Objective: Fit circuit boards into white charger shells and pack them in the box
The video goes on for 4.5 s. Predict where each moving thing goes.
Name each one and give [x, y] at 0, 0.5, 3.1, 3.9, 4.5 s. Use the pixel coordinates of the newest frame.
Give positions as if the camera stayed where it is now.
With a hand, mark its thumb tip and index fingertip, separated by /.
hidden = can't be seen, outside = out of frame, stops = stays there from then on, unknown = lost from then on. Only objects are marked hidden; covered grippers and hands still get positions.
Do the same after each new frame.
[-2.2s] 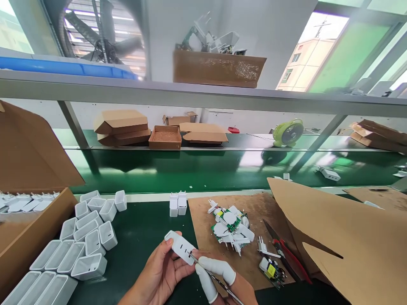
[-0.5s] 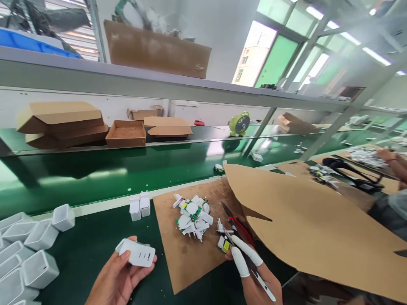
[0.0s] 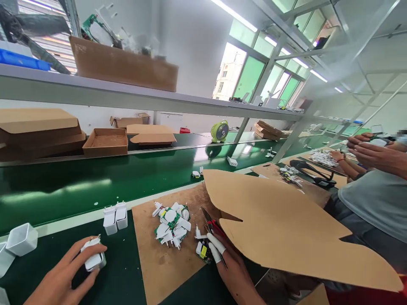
white charger with ports: [100, 250] [94, 237] [99, 217] stops
metal pliers: [215, 242] hidden hidden [201, 227] [201, 227]
white charger shell: hidden hidden [96, 261] [91, 261] [86, 265]
circuit board with plug cap: hidden hidden [159, 182] [127, 261] [136, 258]
right hand: [216, 246]/[207, 233] [210, 245]/[202, 227] [153, 185]/[152, 182] [145, 269]/[129, 244] [150, 267]/[134, 255]

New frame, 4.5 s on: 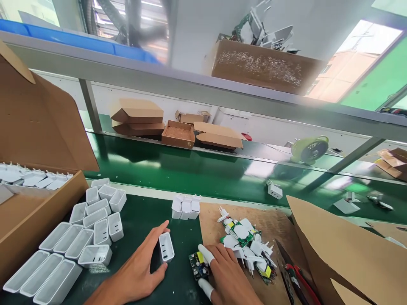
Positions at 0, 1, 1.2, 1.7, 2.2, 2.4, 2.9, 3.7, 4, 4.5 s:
white charger shell: [166, 247] [171, 257] [170, 257] [170, 254] [174, 250] [174, 250] [178, 255] [174, 250] [173, 242] [176, 242]
circuit board with plug cap: [199, 264] [180, 256] [179, 256] [178, 254] [174, 253] [171, 252] [175, 248] [176, 243] [175, 238] [178, 237]
left hand: [159, 263]/[167, 223] [163, 264]/[173, 230] [164, 263]/[174, 230] [164, 263]/[172, 228] [167, 264]/[177, 227] [167, 264]/[174, 231] [173, 259]/[179, 250] [159, 235]/[164, 223] [153, 233]/[155, 219] [164, 249]/[162, 227]
right hand: [214, 285]/[197, 259] [198, 279]/[187, 239] [198, 280]/[184, 237] [195, 271]/[181, 236] [187, 260]/[178, 240] [183, 262]/[172, 253] [189, 272]/[175, 253] [188, 263]/[172, 248] [184, 253]/[170, 240] [184, 252]/[173, 242]

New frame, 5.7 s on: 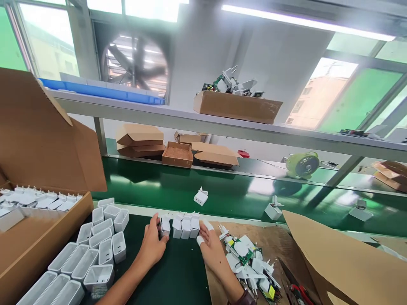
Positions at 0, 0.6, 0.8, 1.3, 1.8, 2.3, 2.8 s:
left hand: [164, 236]/[158, 214] [165, 229]/[171, 230] [164, 228]/[171, 229] [167, 229]/[175, 228] [168, 228]/[175, 227] [149, 218]/[154, 202] [116, 256]/[116, 250]
right hand: [196, 237]/[197, 218] [203, 216]/[196, 197] [190, 221]/[184, 205] [189, 222]/[184, 221] [191, 208]/[189, 203] [253, 255]/[245, 251] [234, 251]/[228, 228]

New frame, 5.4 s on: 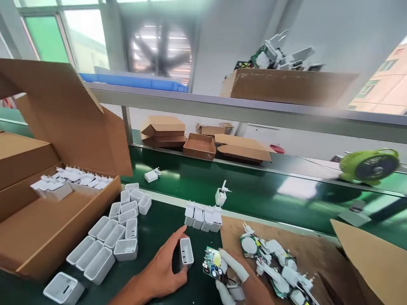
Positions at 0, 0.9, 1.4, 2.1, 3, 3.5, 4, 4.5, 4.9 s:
white charger shell: [186, 252] [188, 265] [188, 266] [188, 266] [187, 265] [191, 262] [188, 259] [194, 254] [193, 255]
circuit board with plug cap: [213, 263] [198, 265] [197, 263] [197, 263] [196, 262] [190, 261] [189, 256] [193, 250] [196, 249]
left hand: [182, 270]/[185, 227] [187, 271]/[190, 235] [186, 270]/[189, 234] [185, 271]/[188, 234] [185, 272]/[188, 233] [186, 265]/[194, 244] [190, 275]/[192, 243] [194, 244]/[196, 253] [184, 229]/[188, 223]
right hand: [223, 279]/[215, 253] [212, 285]/[201, 244] [211, 281]/[200, 240] [212, 283]/[197, 246] [209, 279]/[194, 261] [203, 276]/[191, 259] [205, 282]/[191, 261] [211, 284]/[196, 272] [208, 268]/[195, 257]

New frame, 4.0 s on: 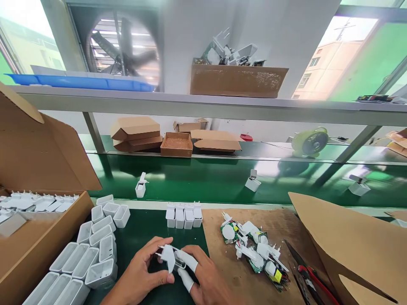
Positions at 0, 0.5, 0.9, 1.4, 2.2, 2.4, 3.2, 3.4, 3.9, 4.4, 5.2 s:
white charger shell: [175, 258] [180, 253] [177, 254] [175, 250] [177, 256] [178, 257] [183, 255] [184, 256] [183, 257] [184, 257] [164, 215]
circuit board with plug cap: [172, 257] [176, 249] [179, 248] [177, 244] [182, 240] [182, 241] [183, 246] [186, 246] [184, 247] [183, 252] [165, 211]
left hand: [172, 276]/[174, 242] [176, 244]/[179, 252] [163, 232]/[169, 224] [155, 235]/[161, 227] [183, 274]/[170, 233] [181, 272]/[168, 239] [188, 292]/[173, 234] [183, 287]/[177, 235] [189, 282]/[181, 243] [184, 267]/[185, 259] [153, 223]/[161, 207]
right hand: [191, 277]/[175, 261] [196, 277]/[181, 270] [191, 263]/[178, 256] [187, 259]/[173, 251] [184, 257]/[178, 247] [187, 253]/[179, 249] [195, 268]/[184, 249] [188, 266]/[183, 251] [188, 269]/[188, 252] [193, 275]/[184, 254] [185, 178]/[187, 176]

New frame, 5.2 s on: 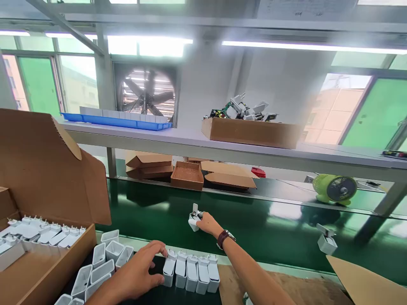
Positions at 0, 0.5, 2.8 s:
white charger with plug: [203, 276] [202, 273] [178, 295]
white charger with plug: [214, 276] [213, 274] [191, 298]
left hand: [155, 281]/[166, 257] [184, 298]/[191, 257] [121, 269]/[120, 258]
right hand: [192, 219]/[195, 216] [208, 276]/[205, 248] outside/[189, 276]

